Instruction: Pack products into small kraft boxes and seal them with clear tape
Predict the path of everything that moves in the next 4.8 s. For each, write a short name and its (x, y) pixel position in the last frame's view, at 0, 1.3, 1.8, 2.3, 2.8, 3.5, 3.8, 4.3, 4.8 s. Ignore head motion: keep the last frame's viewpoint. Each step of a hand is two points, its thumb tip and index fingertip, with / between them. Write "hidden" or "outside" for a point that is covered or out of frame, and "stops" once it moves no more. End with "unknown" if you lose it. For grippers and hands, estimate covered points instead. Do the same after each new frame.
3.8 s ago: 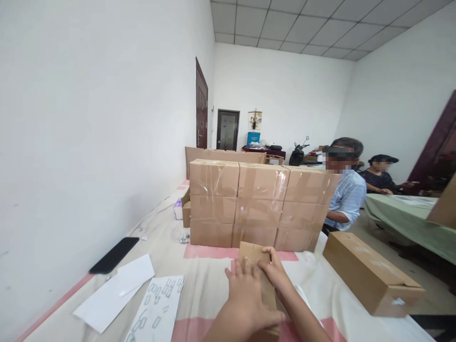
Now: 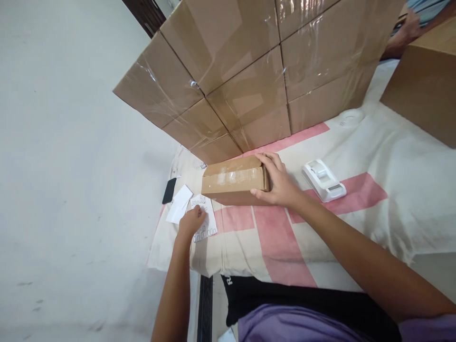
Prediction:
small kraft box: (234, 181) (235, 181) (235, 181) (235, 181) (235, 179) (242, 178) (240, 172) (244, 171) (244, 171)
small white label sticker: hidden hidden hidden hidden (213, 218) (282, 172) (266, 191) (261, 196) (261, 196)
left hand: (203, 212)/(201, 215) (199, 220)/(203, 217) (203, 220)/(205, 222) (202, 223)/(203, 226) (211, 224)/(216, 217) (220, 173)/(219, 163) (220, 159)/(224, 153) (226, 159)/(230, 156) (225, 162)/(230, 156)
right hand: (249, 194)/(253, 155) (249, 193)/(253, 157) (249, 193)/(252, 157) (249, 193)/(252, 157) (245, 209)/(237, 184) (286, 169)/(284, 176) (267, 189)/(269, 193) (262, 197)/(266, 200) (262, 197)/(266, 199)

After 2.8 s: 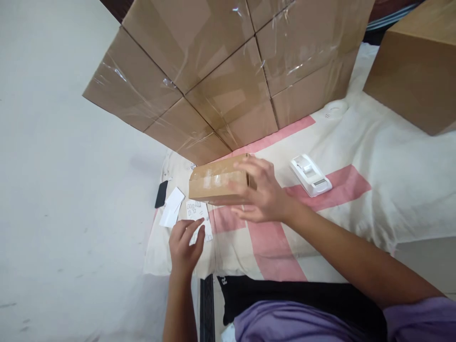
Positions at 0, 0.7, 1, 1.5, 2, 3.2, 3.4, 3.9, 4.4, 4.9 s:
small kraft box: (219, 181) (229, 178) (228, 171) (230, 171) (230, 171) (226, 172) (226, 172) (227, 171) (225, 173) (214, 177)
small white label sticker: (202, 220) (266, 170) (253, 189) (250, 195) (249, 195) (250, 194) (250, 194) (251, 194) hidden hidden
left hand: (200, 226)/(204, 219) (206, 174)/(205, 164) (207, 159)/(211, 153) (212, 159)/(217, 155) (212, 162)/(217, 156) (203, 153)/(210, 156) (203, 152)/(210, 157) (203, 152)/(209, 157) (203, 153)/(209, 158) (200, 155)/(206, 153)
right hand: (232, 210)/(221, 185) (269, 167)/(268, 174) (255, 187)/(257, 191) (250, 195)/(254, 198) (250, 195)/(254, 197) (250, 194)/(258, 195) (250, 194)/(259, 195) (251, 189)/(273, 188) (256, 187)/(256, 174) (240, 207)/(241, 167)

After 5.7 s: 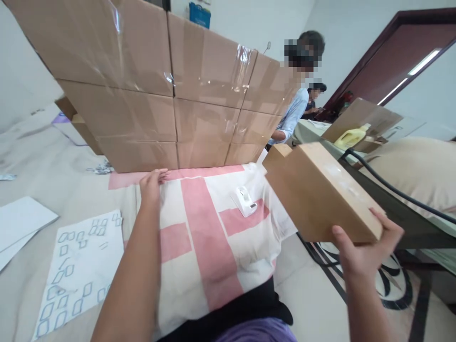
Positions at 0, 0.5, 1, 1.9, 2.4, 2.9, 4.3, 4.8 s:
small kraft box: (279, 204) (326, 212) (311, 194) (307, 189) (295, 173) (294, 169) stops
small kraft box: (77, 122) (77, 122) (77, 122) (77, 122) (77, 122) (77, 122) (93, 166) (212, 185)
small kraft box: (276, 163) (276, 163) (276, 163) (276, 163) (275, 146) (277, 141) stops
purple tissue pack: (66, 127) (66, 127) (66, 127) (66, 127) (66, 127) (66, 127) outside (178, 227)
left hand: (159, 171)/(167, 172) (168, 175)/(172, 175) (172, 177)/(175, 176) (174, 177)/(176, 178) (175, 178)/(179, 178) (98, 160)/(107, 160) (83, 285)/outside (189, 248)/(176, 224)

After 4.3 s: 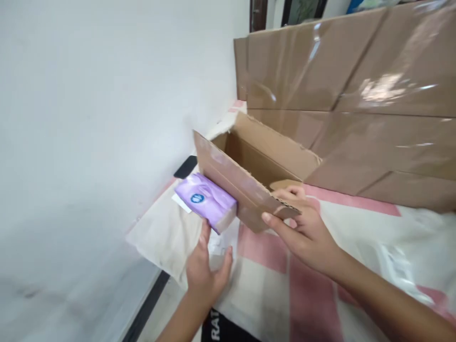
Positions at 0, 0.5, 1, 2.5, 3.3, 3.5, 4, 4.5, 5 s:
small kraft box: (256, 176) (353, 228) (373, 242) (338, 245) (308, 233) (308, 236) (307, 236) (308, 237) (318, 237)
purple tissue pack: (207, 200) (285, 247) (279, 256) (315, 221) hidden hidden hidden hidden hidden
left hand: (226, 247)/(201, 234) (291, 276)/(289, 246) (259, 256)/(274, 252) (314, 231)/(328, 226) (270, 223)/(251, 189) (271, 221)/(264, 204) (271, 213)/(267, 195) (275, 214)/(272, 203) (301, 231)/(298, 222)
right hand: (264, 210)/(273, 229) (384, 266)/(389, 273) (417, 295)/(433, 280) (402, 258)/(419, 246) (358, 249)/(371, 221) (357, 252)/(368, 220) (348, 254)/(347, 231) stops

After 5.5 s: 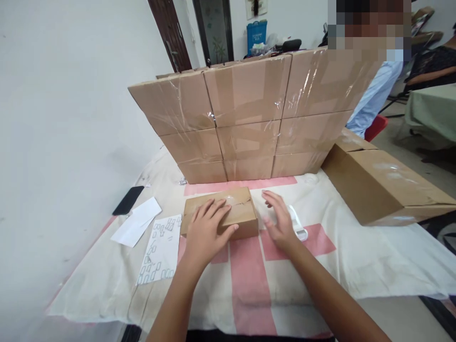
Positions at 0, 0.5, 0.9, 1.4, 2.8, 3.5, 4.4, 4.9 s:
small kraft box: (222, 214) (208, 210) (208, 210) (208, 210) (208, 210) (208, 210) (198, 203) (215, 205)
piece of clear tape: hidden hidden hidden hidden (298, 242) (306, 250) (236, 208) (216, 196)
left hand: (234, 223)/(230, 208) (289, 252)/(294, 237) (303, 241)/(295, 204) (302, 240)/(294, 203) (297, 244)/(301, 212) (299, 235)/(302, 227) (234, 199)/(237, 211) (217, 191)/(213, 199)
right hand: (263, 216)/(262, 198) (305, 221)/(298, 227) (298, 219)/(296, 226) (297, 221)/(298, 225) (293, 237)/(308, 254) (307, 254)/(307, 261) (238, 214)/(235, 201) (237, 209)/(231, 199)

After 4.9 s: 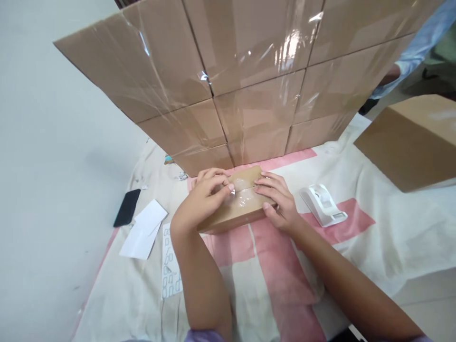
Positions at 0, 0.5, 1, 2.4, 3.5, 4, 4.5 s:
white sheet of label stickers: (170, 261) (170, 261) (170, 261) (170, 261) (170, 261) (182, 254) (181, 252)
piece of clear tape: (232, 191) (238, 186) (241, 187) hidden hidden hidden hidden
left hand: (233, 185)/(229, 196) (236, 189)/(227, 182) (235, 186)/(226, 178) (167, 265)/(169, 250) (170, 264)/(167, 255) (169, 263)/(165, 251) (168, 258)/(167, 255)
right hand: (263, 203)/(253, 191) (264, 200)/(256, 191) (257, 214)/(266, 172) (263, 201)/(262, 164) (258, 203)/(259, 164) stops

